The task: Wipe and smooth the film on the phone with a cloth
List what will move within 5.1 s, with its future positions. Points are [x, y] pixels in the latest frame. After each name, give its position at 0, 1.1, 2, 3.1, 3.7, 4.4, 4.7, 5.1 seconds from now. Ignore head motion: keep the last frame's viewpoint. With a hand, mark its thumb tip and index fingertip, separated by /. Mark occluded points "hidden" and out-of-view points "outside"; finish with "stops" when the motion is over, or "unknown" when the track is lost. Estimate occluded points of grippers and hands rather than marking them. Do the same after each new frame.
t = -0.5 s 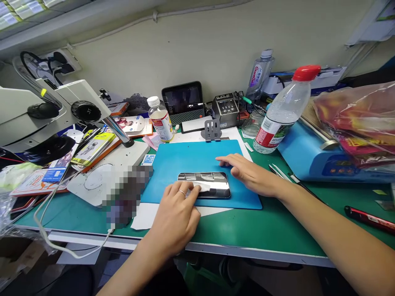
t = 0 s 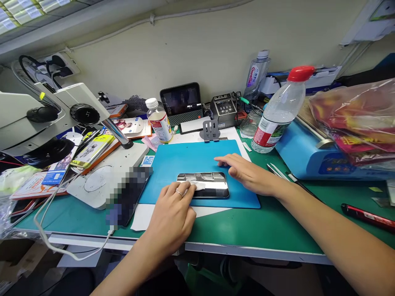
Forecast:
white wiping cloth: [199, 187] [216, 190] [224, 183] [225, 179] [228, 191] [200, 185] [218, 185] [225, 189]
left hand: [187, 204]/[196, 187] [209, 212]/[216, 190] [224, 204]/[224, 181] [228, 202]/[227, 180] [234, 221]/[230, 192] [198, 210]/[200, 187] [215, 209]/[216, 186] [220, 211]/[224, 188]

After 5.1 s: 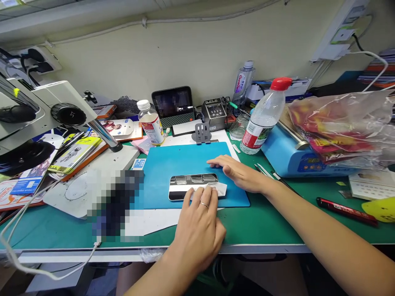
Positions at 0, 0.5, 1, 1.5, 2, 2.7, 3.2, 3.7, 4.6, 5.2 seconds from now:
white wiping cloth: [217, 189] [218, 195] [211, 188] [204, 179] [216, 185] [207, 180] [208, 182] [205, 182] [208, 190] [209, 188]
left hand: [213, 211]/[216, 188] [216, 218]/[220, 195] [210, 207]/[213, 187] [202, 202]/[206, 184] [209, 205]/[214, 186] [205, 179]/[205, 182] [205, 184]/[204, 189] [206, 184]/[203, 187] [204, 191]/[203, 193] [209, 193]/[201, 193]
right hand: [224, 168]/[203, 165] [227, 170]/[205, 167] [227, 170]/[205, 167] [224, 169]/[204, 166] [225, 168]/[203, 166] [205, 184]/[201, 167] [205, 188]/[201, 170] [204, 185]/[200, 170] [204, 193]/[197, 170] [204, 195]/[199, 164]

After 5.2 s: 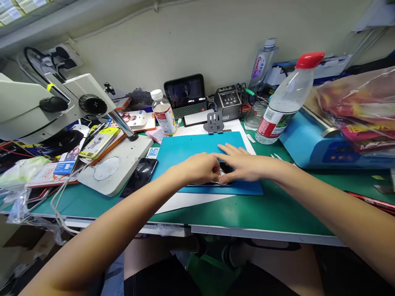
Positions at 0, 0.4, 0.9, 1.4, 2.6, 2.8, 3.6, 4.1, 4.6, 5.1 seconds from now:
white wiping cloth: [221, 174] [219, 169] [216, 172] [217, 172] [218, 174] [217, 172] [212, 172] [196, 165] [223, 170] [209, 166]
left hand: [221, 179]/[213, 179] [220, 173]/[212, 172] [218, 177]/[212, 174] [218, 176]/[212, 173] [213, 175]/[210, 177] [213, 171]/[210, 173] [206, 175]/[211, 174] [219, 189]/[214, 172] [251, 213]/[236, 177] [232, 195]/[217, 168]
right hand: [216, 181]/[211, 152] [215, 175]/[212, 142] [214, 177]/[208, 143] [215, 177]/[212, 139] [212, 180]/[209, 149] [212, 177]/[209, 148] [215, 165]/[205, 154] [215, 152]/[206, 147] [219, 152]/[209, 143] [226, 146]/[207, 146]

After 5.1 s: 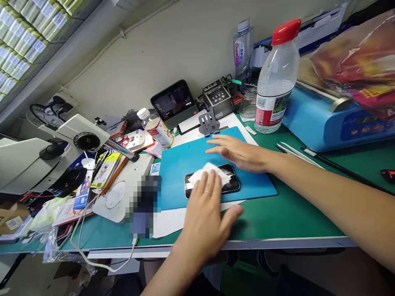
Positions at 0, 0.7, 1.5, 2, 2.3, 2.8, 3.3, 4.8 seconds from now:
white wiping cloth: [210, 175] [191, 186] [189, 180] [187, 184] [186, 176] [187, 177] [191, 184] [206, 173]
left hand: [241, 204]/[220, 174] [218, 216]/[202, 184] [217, 211]/[200, 181] [212, 207]/[197, 181] [217, 192]/[196, 171] [218, 203]/[197, 176] [226, 216]/[204, 183] [217, 202]/[222, 182]
right hand: [219, 152]/[205, 153] [218, 150]/[206, 154] [215, 160]/[211, 161] [222, 194]/[210, 173] [217, 190]/[203, 163] [220, 191]/[202, 158] [227, 188]/[205, 160] [228, 191]/[205, 157]

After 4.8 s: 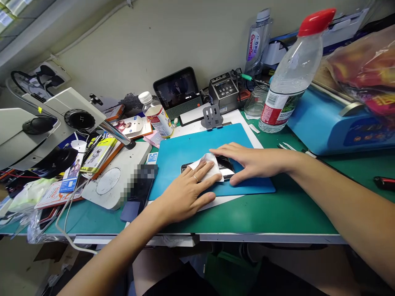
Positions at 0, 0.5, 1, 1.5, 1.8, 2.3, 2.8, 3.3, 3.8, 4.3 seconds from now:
white wiping cloth: [208, 167] [212, 163] [211, 161] [215, 165] [220, 166] [222, 167] [222, 168] [216, 170] stops
left hand: [217, 196]/[222, 177] [215, 191]/[225, 173] [215, 179]/[227, 166] [216, 168]/[217, 168] [219, 167]/[215, 170] [223, 171]/[215, 171] [222, 174]/[214, 172] [221, 174]/[213, 172] [223, 171]/[214, 168] [226, 174]/[215, 171]
right hand: [229, 186]/[207, 151] [228, 183]/[208, 147] [220, 171]/[205, 150] [220, 170]/[204, 152] [220, 171]/[204, 155] [222, 173]/[205, 154] [220, 174]/[205, 158] [219, 174]/[204, 158] [219, 171]/[205, 156] [216, 163]/[204, 153]

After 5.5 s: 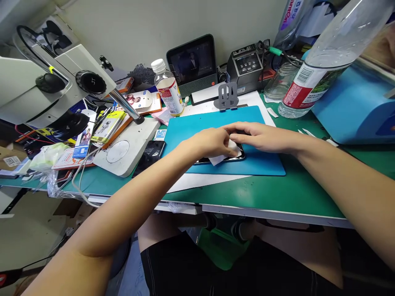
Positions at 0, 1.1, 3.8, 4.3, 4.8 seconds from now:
white wiping cloth: [226, 152] [210, 148] [197, 132] stops
left hand: [237, 156]/[225, 152] [219, 155]/[203, 154] unknown
right hand: [228, 137]/[216, 130] [235, 120]/[221, 128] [212, 164]/[208, 143] stops

